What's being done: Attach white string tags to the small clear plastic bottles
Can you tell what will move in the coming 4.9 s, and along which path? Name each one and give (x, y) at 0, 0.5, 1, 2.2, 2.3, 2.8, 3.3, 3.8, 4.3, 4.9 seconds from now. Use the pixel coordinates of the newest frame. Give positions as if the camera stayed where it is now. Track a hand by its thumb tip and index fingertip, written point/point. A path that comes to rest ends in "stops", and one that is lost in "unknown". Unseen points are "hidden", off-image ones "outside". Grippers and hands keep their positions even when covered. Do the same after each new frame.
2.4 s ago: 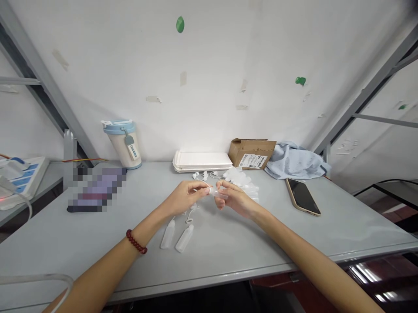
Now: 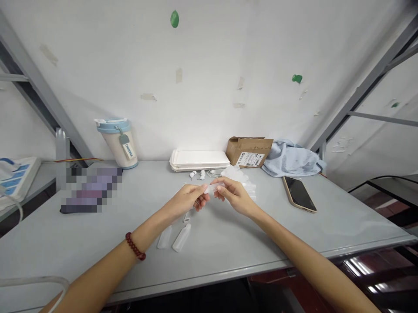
small clear plastic bottle: (213, 188) (211, 188) (213, 188) (234, 175) (244, 171) (248, 176) hidden hidden hidden hidden
white needle-tip bottle cap: (206, 190) (217, 185) (218, 186) (227, 174) (236, 167) hidden hidden hidden hidden hidden
left hand: (210, 184)/(209, 201) (211, 191)/(208, 203) (210, 186)/(210, 201) (200, 181)/(198, 190) (192, 178)/(191, 184) (188, 178)/(193, 176) (191, 180)/(197, 179) (194, 178)/(199, 181) (196, 182)/(198, 188) (188, 174)/(190, 172)
right hand: (217, 186)/(211, 185) (220, 181)/(213, 187) (218, 184)/(211, 185) (228, 174)/(224, 174) (236, 168)/(233, 169) (246, 178)/(244, 177) (246, 177)/(246, 176) (201, 217)/(195, 212) (202, 224)/(182, 228) (199, 219)/(191, 219)

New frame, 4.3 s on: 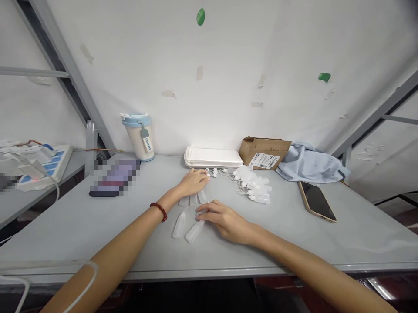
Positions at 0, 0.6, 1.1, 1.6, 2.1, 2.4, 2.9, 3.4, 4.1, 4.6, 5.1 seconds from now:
small clear plastic bottle: (195, 230) (195, 226) (195, 228) (204, 211) (214, 203) (213, 201) (217, 193) (222, 189) (234, 190) (230, 194) (229, 193)
white needle-tip bottle cap: hidden hidden hidden hidden hidden hidden hidden hidden (210, 174) (218, 177) (217, 188)
left hand: (209, 179)/(210, 185) (202, 171)/(204, 169) (202, 215)/(196, 214) (211, 210)/(203, 211) (215, 209)/(210, 210) (217, 205)/(212, 207) (224, 193)/(220, 195) (225, 192)/(228, 193) (209, 178)/(213, 178) (220, 178)/(218, 175) (220, 191)/(220, 186)
right hand: (214, 220)/(195, 221) (213, 214)/(204, 214) (216, 212)/(211, 213) (220, 202)/(216, 199) (223, 197)/(219, 197) (225, 195)/(218, 194) (227, 189)/(223, 186) (224, 191)/(225, 184) (227, 189)/(226, 186) (223, 194)/(224, 190) (223, 194)/(224, 191)

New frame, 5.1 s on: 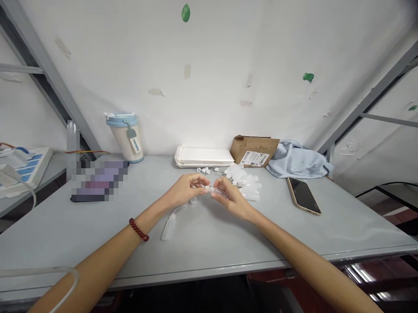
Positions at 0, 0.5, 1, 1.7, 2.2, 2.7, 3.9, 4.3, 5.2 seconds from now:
small clear plastic bottle: (219, 192) (218, 194) (218, 192) (218, 194) (219, 193) (220, 193) (223, 190) (225, 193) (227, 197)
white needle-tip bottle cap: (207, 188) (210, 191) (209, 190) (211, 190) (211, 190) (212, 191) (215, 192) (217, 195) (218, 197)
left hand: (209, 190)/(210, 185) (212, 188)/(209, 191) (212, 190)/(211, 189) (215, 187)/(209, 200) (214, 186)/(213, 196) (214, 190)/(214, 197) (216, 188)/(209, 203) (219, 192)/(212, 206) (221, 193)/(218, 208)
right hand: (213, 193)/(214, 190) (212, 196)/(213, 191) (213, 193)/(215, 190) (213, 196)/(215, 191) (212, 195)/(216, 190) (213, 195)/(218, 190) (217, 192)/(219, 190) (221, 195)/(221, 193) (220, 189)/(225, 194)

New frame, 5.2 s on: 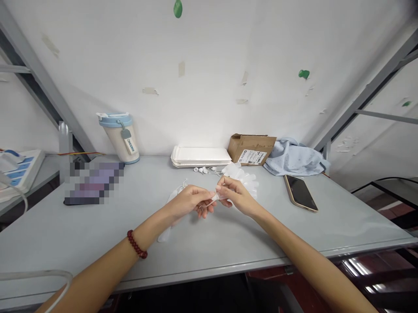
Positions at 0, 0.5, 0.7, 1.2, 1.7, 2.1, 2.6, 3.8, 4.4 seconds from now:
small clear plastic bottle: (224, 197) (222, 196) (222, 195) (219, 196) (222, 195) (222, 197) (221, 197) (244, 170) (249, 171)
white needle-tip bottle cap: (215, 197) (215, 196) (216, 194) (214, 196) (215, 196) (217, 196) (216, 197) (235, 168) (241, 170)
left hand: (217, 193)/(214, 208) (218, 198)/(216, 204) (218, 192)/(214, 206) (218, 197)/(215, 203) (219, 196)/(212, 211) (220, 195)/(214, 210) (220, 199)/(217, 207) (204, 180)/(204, 188) (205, 181)/(204, 190)
right hand: (217, 189)/(222, 193) (217, 182)/(222, 193) (218, 182)/(222, 191) (215, 183)/(219, 191) (216, 182)/(220, 190) (216, 183)/(219, 192) (216, 182)/(221, 195) (234, 170)/(232, 168) (244, 172)/(240, 170)

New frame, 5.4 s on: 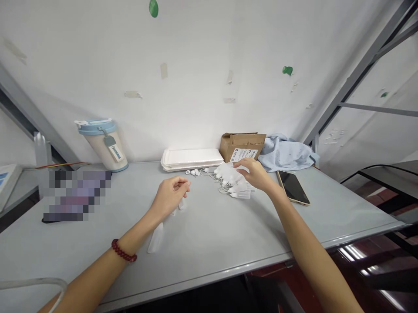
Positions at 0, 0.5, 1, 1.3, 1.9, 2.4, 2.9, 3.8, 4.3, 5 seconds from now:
small clear plastic bottle: (182, 203) (182, 203) (182, 203) (182, 203) (187, 196) (192, 190) (191, 191) (197, 197) stops
white needle-tip bottle cap: hidden hidden (200, 173) (189, 172) (168, 181) (178, 181) (181, 185) (189, 198) stops
left hand: (191, 183)/(191, 188) (195, 174)/(198, 170) (199, 174)/(201, 172) (190, 174)/(190, 173) (171, 181)/(169, 183) (181, 181)/(182, 183) (182, 186)/(186, 190) (191, 198)/(192, 202) (191, 200)/(193, 202) (193, 198)/(194, 204)
right hand: (240, 169)/(234, 170) (234, 169)/(230, 172) (229, 171)/(226, 175) (200, 194)/(194, 192) (184, 207)/(183, 205) (193, 202)/(187, 199) (197, 200)/(197, 201) (197, 195)/(203, 193) stops

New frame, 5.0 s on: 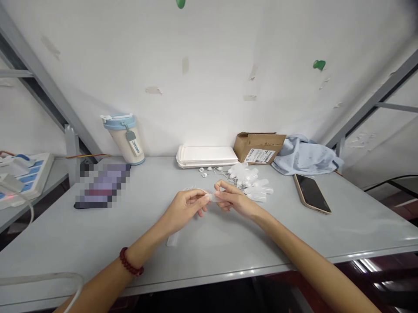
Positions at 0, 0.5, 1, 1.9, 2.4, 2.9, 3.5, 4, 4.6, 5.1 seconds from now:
small clear plastic bottle: (216, 197) (215, 199) (212, 195) (213, 195) (212, 194) (216, 196) (214, 193) (210, 194) (210, 195) (237, 174)
white needle-tip bottle cap: (209, 197) (207, 198) (204, 195) (206, 195) (207, 195) (210, 197) (207, 194) (206, 194) (210, 192) (228, 170)
left hand: (211, 197)/(211, 203) (211, 198)/(212, 201) (206, 192)/(201, 210) (207, 190)/(205, 208) (207, 194)/(203, 210) (208, 197)/(203, 213) (207, 195)/(203, 208) (208, 190)/(200, 207) (208, 193)/(200, 209) (206, 173)/(205, 175)
right hand: (216, 192)/(221, 194) (214, 191)/(220, 195) (210, 194)/(212, 195) (213, 191)/(213, 196) (213, 186)/(214, 196) (212, 194)/(210, 201) (209, 190)/(211, 200) (210, 194)/(207, 195) (210, 188)/(221, 204) (234, 170)/(230, 174)

